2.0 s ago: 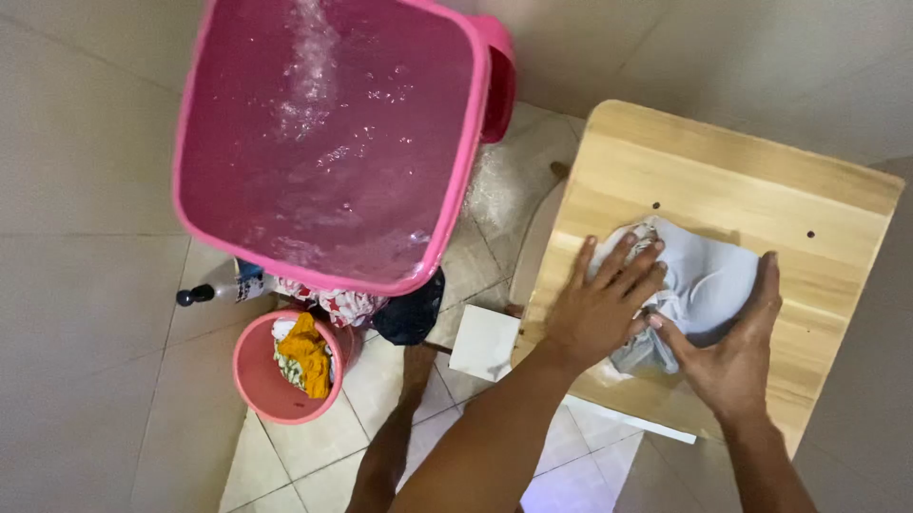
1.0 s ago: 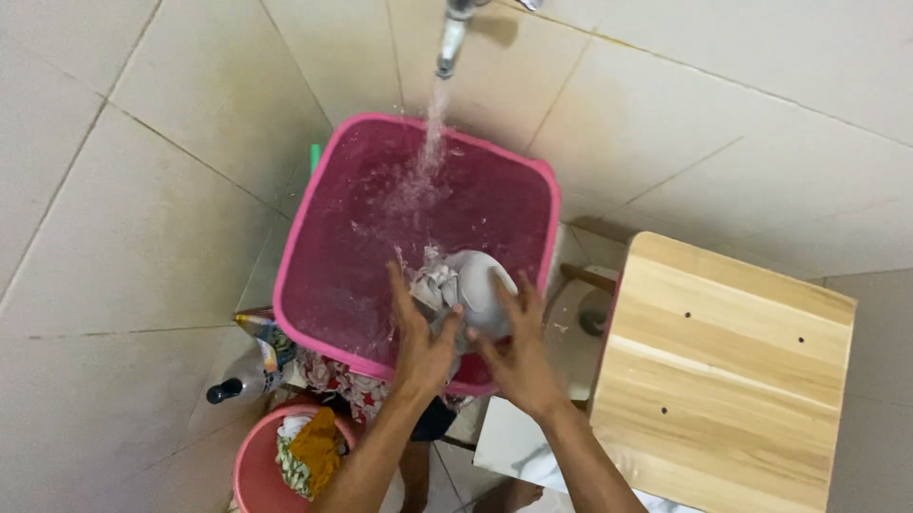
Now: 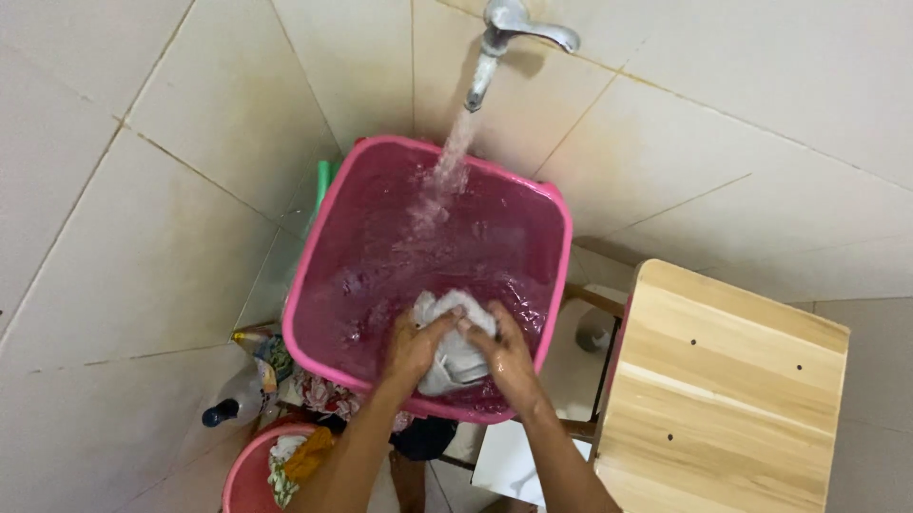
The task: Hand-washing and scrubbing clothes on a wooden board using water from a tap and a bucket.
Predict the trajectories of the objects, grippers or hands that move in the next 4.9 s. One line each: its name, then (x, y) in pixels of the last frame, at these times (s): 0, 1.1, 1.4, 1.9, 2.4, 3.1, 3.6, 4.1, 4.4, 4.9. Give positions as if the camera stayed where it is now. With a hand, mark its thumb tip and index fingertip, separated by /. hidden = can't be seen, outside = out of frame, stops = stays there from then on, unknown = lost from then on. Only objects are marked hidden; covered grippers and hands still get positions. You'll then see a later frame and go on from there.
light gray garment: (454, 339) (433, 358) (426, 346) (450, 370) outside outside hidden outside outside outside
left hand: (455, 314)/(442, 315) (425, 312)/(407, 310) (422, 322)/(397, 317) (453, 343)/(431, 306) outside/(813, 480) outside unknown
right hand: (462, 327)/(483, 310) (415, 377)/(432, 345) (412, 384)/(429, 362) (433, 424)/(471, 338) outside/(627, 510) outside unknown

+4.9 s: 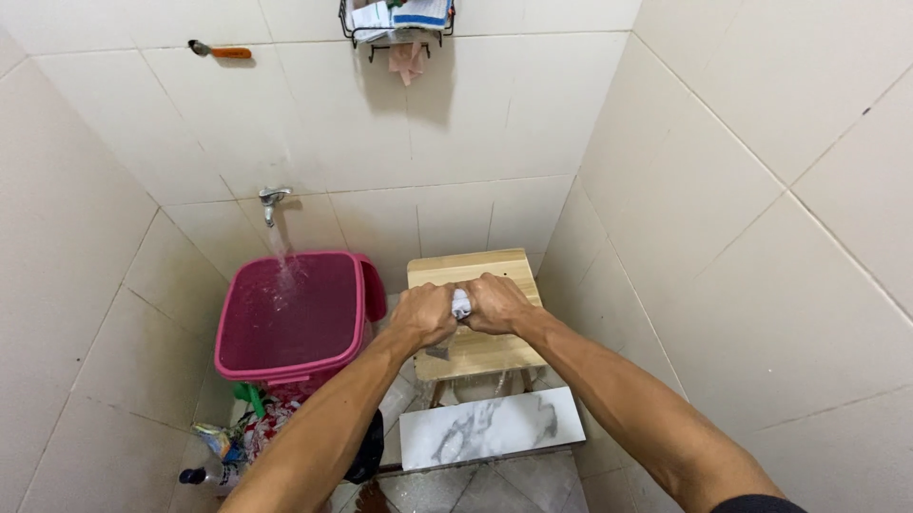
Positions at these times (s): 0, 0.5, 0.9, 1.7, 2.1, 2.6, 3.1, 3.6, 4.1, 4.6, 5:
light gray garment: (459, 306) (458, 306) (452, 320) (483, 322) (500, 263) (481, 299) (520, 302) (444, 342) (304, 441) outside outside
left hand: (448, 316)/(447, 300) (444, 315)/(444, 306) (477, 341)/(469, 297) (477, 327)/(469, 327) (493, 286)/(488, 281) (487, 292)/(479, 292) (499, 333)/(481, 316) (421, 358)/(379, 336) (257, 462)/(208, 464) outside (232, 503)/outside
right hand: (470, 314)/(462, 298) (474, 315)/(471, 303) (476, 313)/(467, 293) (504, 321)/(496, 304) (500, 277)/(514, 254) (529, 296)/(487, 310) (511, 317)/(492, 319) (436, 327)/(428, 341) (252, 436)/(255, 444) (204, 502)/(209, 497) (257, 478)/(248, 461)

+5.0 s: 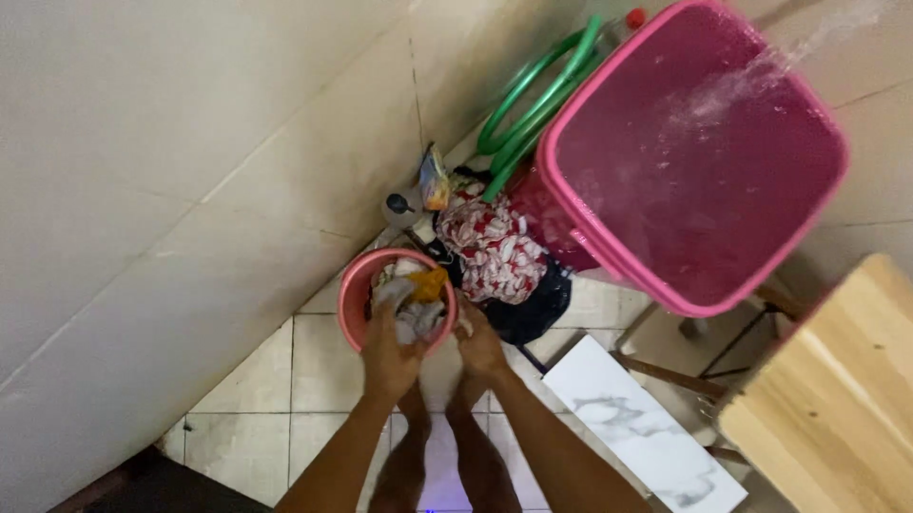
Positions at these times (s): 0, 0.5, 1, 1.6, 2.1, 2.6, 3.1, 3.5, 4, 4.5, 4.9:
light gray garment: (407, 309) (363, 329) (363, 329) (363, 329) hidden hidden hidden hidden hidden hidden hidden
red and white floral shorts: (492, 248) (492, 248) (482, 245) (628, 410) outside outside outside outside outside outside outside
left hand: (425, 343)/(378, 295) (438, 289)/(434, 268) (475, 316)/(477, 280) (650, 366)/(642, 345) outside unknown
right hand: (454, 323)/(458, 292) (473, 304)/(479, 278) (491, 291)/(488, 282) (742, 363)/(694, 354) outside outside outside outside outside outside outside

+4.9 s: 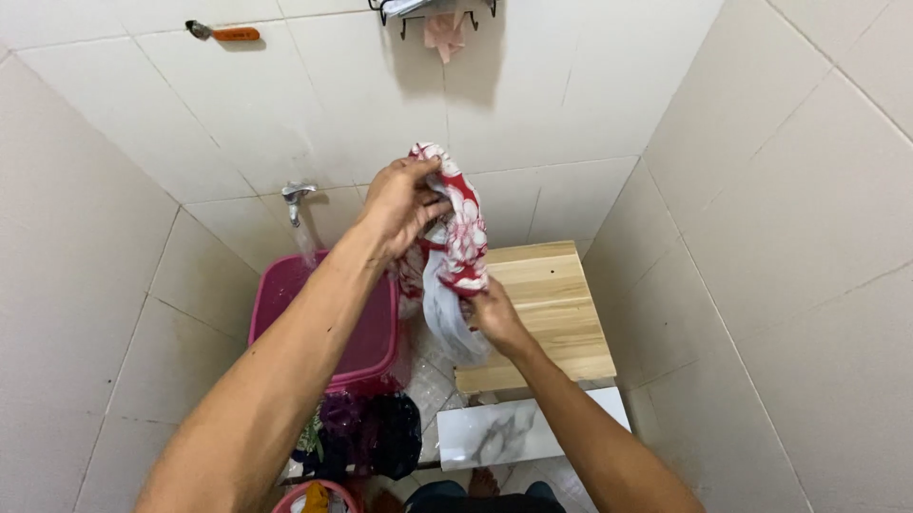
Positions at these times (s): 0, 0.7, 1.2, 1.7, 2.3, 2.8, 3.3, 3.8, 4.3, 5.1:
red and white floral shorts: (449, 254) (531, 321) (532, 301) (528, 319) (474, 316) (509, 304) (475, 288) (454, 266) (444, 271) (433, 274)
left hand: (433, 163)/(433, 165) (488, 331)/(496, 329) (517, 302)/(511, 286) (506, 286)/(518, 285) (445, 336)/(443, 318) (431, 386)/(477, 367) (360, 265)/(375, 267) (331, 214)/(346, 214) (342, 287)/(342, 238) (349, 189)/(350, 195)
right hand: (462, 290)/(457, 287) (533, 208)/(511, 219) (549, 223)/(533, 241) (482, 253)/(500, 257) (521, 215)/(521, 217) (591, 220)/(589, 219) (612, 222)/(602, 219) (614, 192)/(592, 193) (570, 238)/(577, 221) (510, 155)/(504, 162)

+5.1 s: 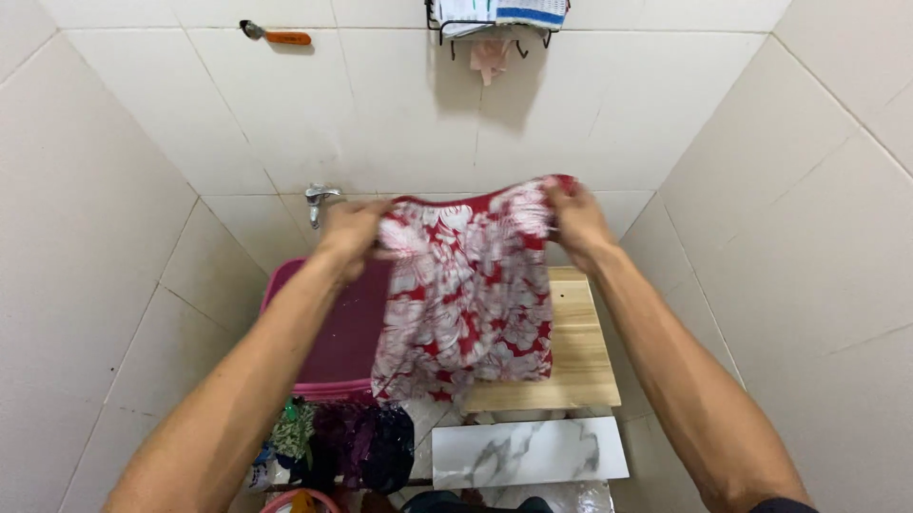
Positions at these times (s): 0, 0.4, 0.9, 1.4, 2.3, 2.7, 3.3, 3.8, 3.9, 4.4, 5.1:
red and white floral shorts: (464, 292) (453, 278) (422, 264) (333, 265) (353, 318) (357, 328) (322, 295) (267, 221) (255, 219) (294, 274) (354, 351)
left hand: (389, 202)/(386, 208) (425, 246)/(422, 232) (379, 275)/(360, 223) (273, 272)/(286, 248) (328, 347)/(337, 320) (329, 362)/(338, 334) (290, 310)/(298, 295) (208, 193)/(218, 187) (186, 186)/(197, 181) (244, 248)/(252, 237) (327, 349)/(327, 339)
right hand: (551, 181)/(541, 187) (456, 228)/(456, 200) (431, 194)/(422, 181) (359, 197)/(355, 175) (365, 335)/(367, 313) (374, 351)/(376, 325) (348, 290)/(343, 280) (284, 162)/(288, 151) (265, 147)/(264, 141) (303, 216)/(291, 199) (369, 352)/(372, 330)

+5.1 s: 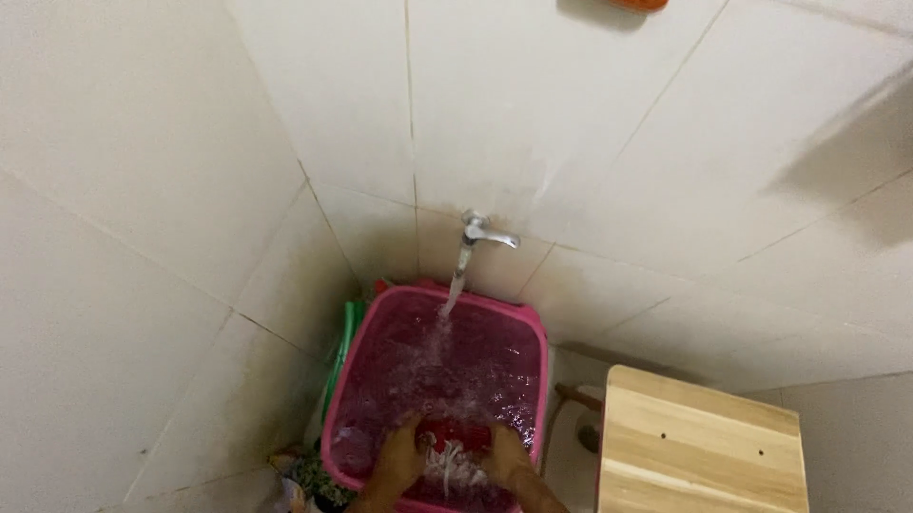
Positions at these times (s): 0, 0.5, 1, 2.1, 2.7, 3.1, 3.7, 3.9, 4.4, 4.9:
red and white floral shorts: (454, 450) (464, 433) (515, 452) (763, 511) (725, 483) (723, 491) (733, 481) (720, 492) (734, 487) (720, 487)
left hand: (422, 442)/(420, 419) (462, 430)/(450, 409) (487, 379)/(493, 365) outside outside/(732, 506) outside/(709, 498) outside/(743, 483) outside/(723, 485) outside/(746, 474) outside/(742, 474)
right hand: (474, 458)/(479, 418) (472, 455)/(480, 407) (515, 440)/(539, 334) (823, 476)/(836, 459) (733, 425)/(767, 409) (698, 501)/(717, 469) (756, 399)/(763, 411) (707, 462)/(717, 473) (765, 406)/(778, 421) (750, 400)/(754, 411)

